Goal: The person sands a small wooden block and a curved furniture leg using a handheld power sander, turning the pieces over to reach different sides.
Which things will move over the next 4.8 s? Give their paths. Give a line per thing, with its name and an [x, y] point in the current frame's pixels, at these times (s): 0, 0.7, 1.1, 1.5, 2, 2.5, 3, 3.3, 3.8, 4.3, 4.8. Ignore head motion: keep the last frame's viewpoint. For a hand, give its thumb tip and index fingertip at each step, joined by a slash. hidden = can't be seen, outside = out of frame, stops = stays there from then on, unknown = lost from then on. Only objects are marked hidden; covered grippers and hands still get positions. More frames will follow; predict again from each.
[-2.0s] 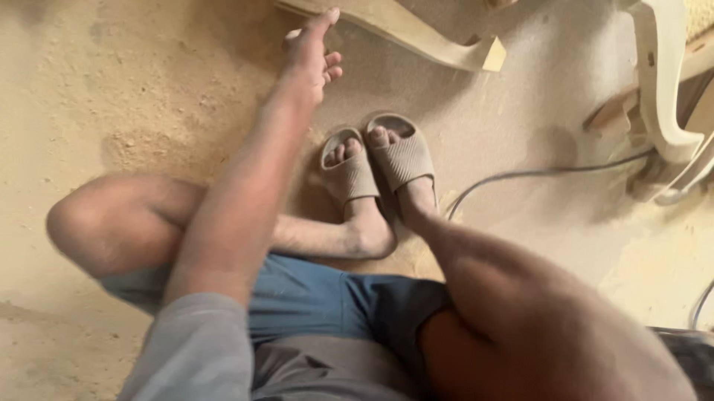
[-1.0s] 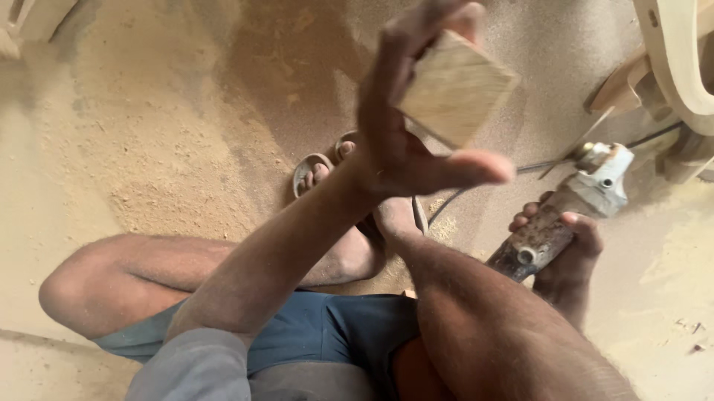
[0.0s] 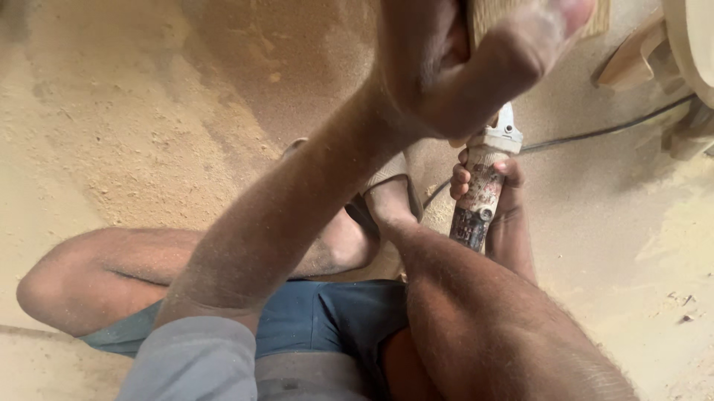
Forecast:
curved wooden furniture leg: [508, 13] outside outside outside [543, 67] [564, 58] [532, 13] [546, 53] [576, 108] [582, 83] [617, 88]
corded handheld disc sander: [484, 178] [476, 180] [471, 182] [475, 182] [474, 199] [477, 208] [477, 189] [491, 182] [473, 210] [462, 219] [453, 217]
left hand: [558, 6]/[525, 42] [583, 17]/outside outside outside [550, 95]/[642, 7] [577, 81]/outside [540, 34]/outside [566, 77]/outside [581, 168]/[633, 27] [659, 154]/outside [698, 136]/outside
right hand: [498, 163]/[464, 157] [490, 174]/[459, 164] [484, 174]/[452, 166] [487, 180]/[453, 169] [488, 174]/[456, 160] [484, 172]/[453, 147] [491, 182]/[463, 161] [506, 168]/[475, 154] [482, 181]/[454, 164] [475, 180]/[450, 163] [479, 177]/[456, 160]

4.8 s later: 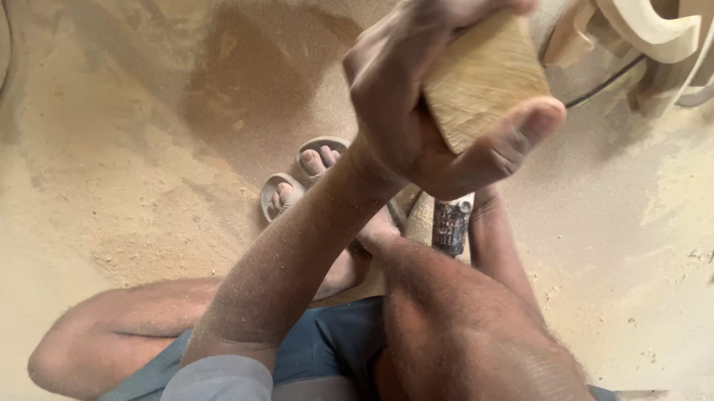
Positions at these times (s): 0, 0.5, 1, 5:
curved wooden furniture leg: [485, 78] [497, 56] [502, 77] hidden
corded handheld disc sander: [454, 212] [466, 184] [461, 195] [457, 187]
left hand: [549, 109]/outside [531, 113]/outside [553, 89]/outside unknown
right hand: [468, 166]/[444, 155] [481, 152]/[449, 141] [474, 169]/[441, 156] [474, 162]/[438, 163]

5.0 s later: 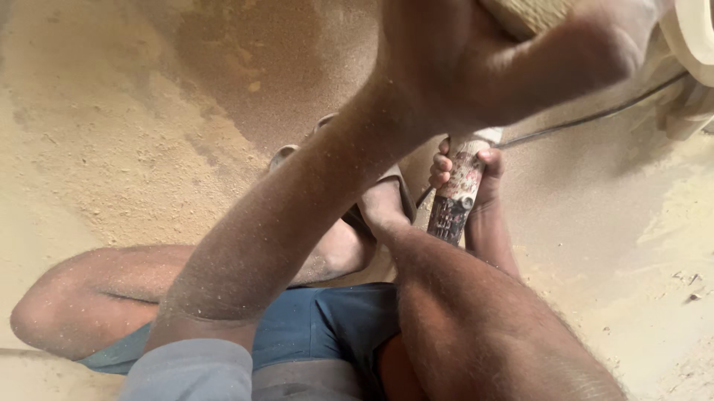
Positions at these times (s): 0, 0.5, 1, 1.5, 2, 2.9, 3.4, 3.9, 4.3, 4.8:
curved wooden furniture leg: hidden hidden outside [310, 34] [295, 50] [309, 47] [300, 49] [297, 47] [297, 49] [286, 55]
corded handheld disc sander: [462, 176] [467, 176] [490, 172] [507, 171] [528, 173] [477, 131] [473, 131] [472, 131] [480, 128] [472, 131]
right hand: [485, 153]/[447, 148] [505, 115]/[456, 116] [505, 173]/[470, 161] [523, 179]/[487, 168] [543, 184]/[505, 171] [459, 135]/[465, 126] [461, 137]/[465, 126] [456, 137]/[462, 128] [460, 130]/[467, 124] [454, 133]/[460, 128]

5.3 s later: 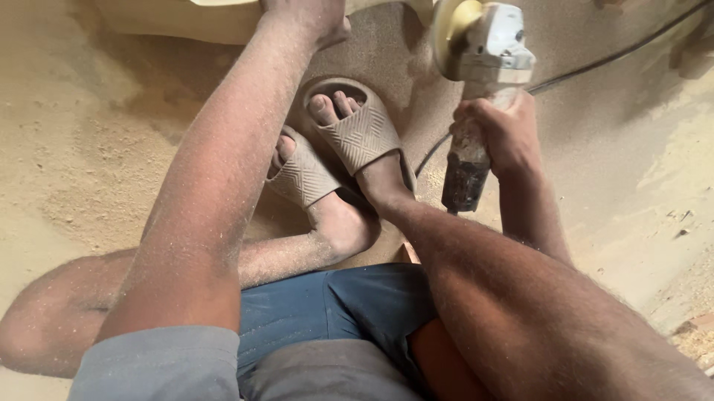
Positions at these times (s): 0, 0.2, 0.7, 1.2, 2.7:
left hand: [332, 13]/[320, 8] [331, 12]/[319, 7] [344, 23]/[325, 1] unknown
right hand: [472, 108]/[471, 96] [464, 109]/[466, 95] [478, 102]/[479, 87] [481, 101]/[485, 88] [471, 106]/[475, 98]

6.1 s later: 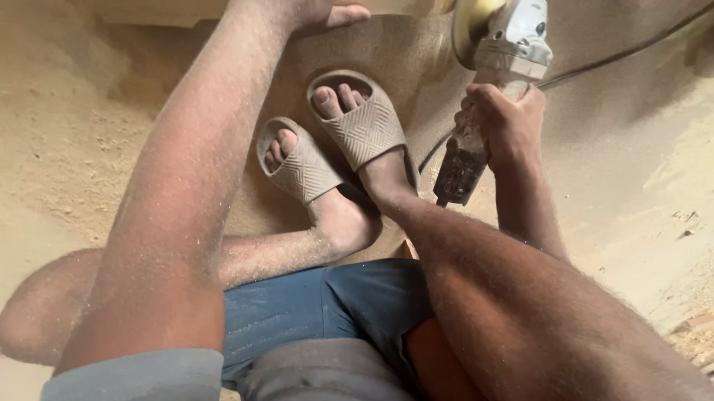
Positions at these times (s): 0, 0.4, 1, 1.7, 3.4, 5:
curved wooden furniture leg: [279, 6] [280, 7] [281, 9] [283, 3] outside [263, 10]
corded handheld disc sander: [495, 89] [486, 88] [507, 93] [516, 96] [507, 119] [472, 93]
right hand: [475, 92]/[478, 84] [465, 96]/[469, 84] [491, 94]/[496, 87] [498, 96]/[501, 88] [490, 126]/[491, 120] [453, 97]/[457, 89]

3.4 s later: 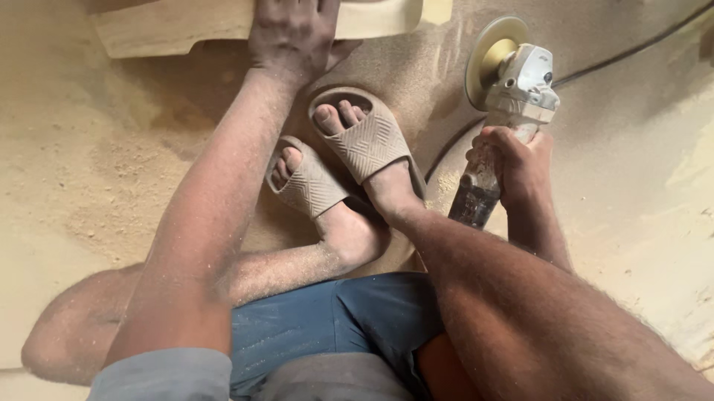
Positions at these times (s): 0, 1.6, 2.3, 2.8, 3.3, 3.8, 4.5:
curved wooden furniture leg: [279, 18] [264, 32] [264, 29] [271, 37] [277, 42] [279, 40] [291, 54]
corded handheld disc sander: [508, 125] [471, 101] [475, 90] [484, 94] [491, 105] [492, 109] [498, 115]
left hand: [362, 37]/outside [346, 61]/[321, 21] [350, 46]/[334, 31] [343, 46]/[332, 31] [371, 74]/[326, 26] [368, 62]/[320, 36] [355, 79]/[327, 27]
right hand: [491, 133]/[491, 127] [451, 106]/[455, 97] [459, 99]/[463, 86] [469, 100]/[472, 88] [478, 108]/[479, 102] [476, 112]/[478, 105] [485, 120]/[485, 112]

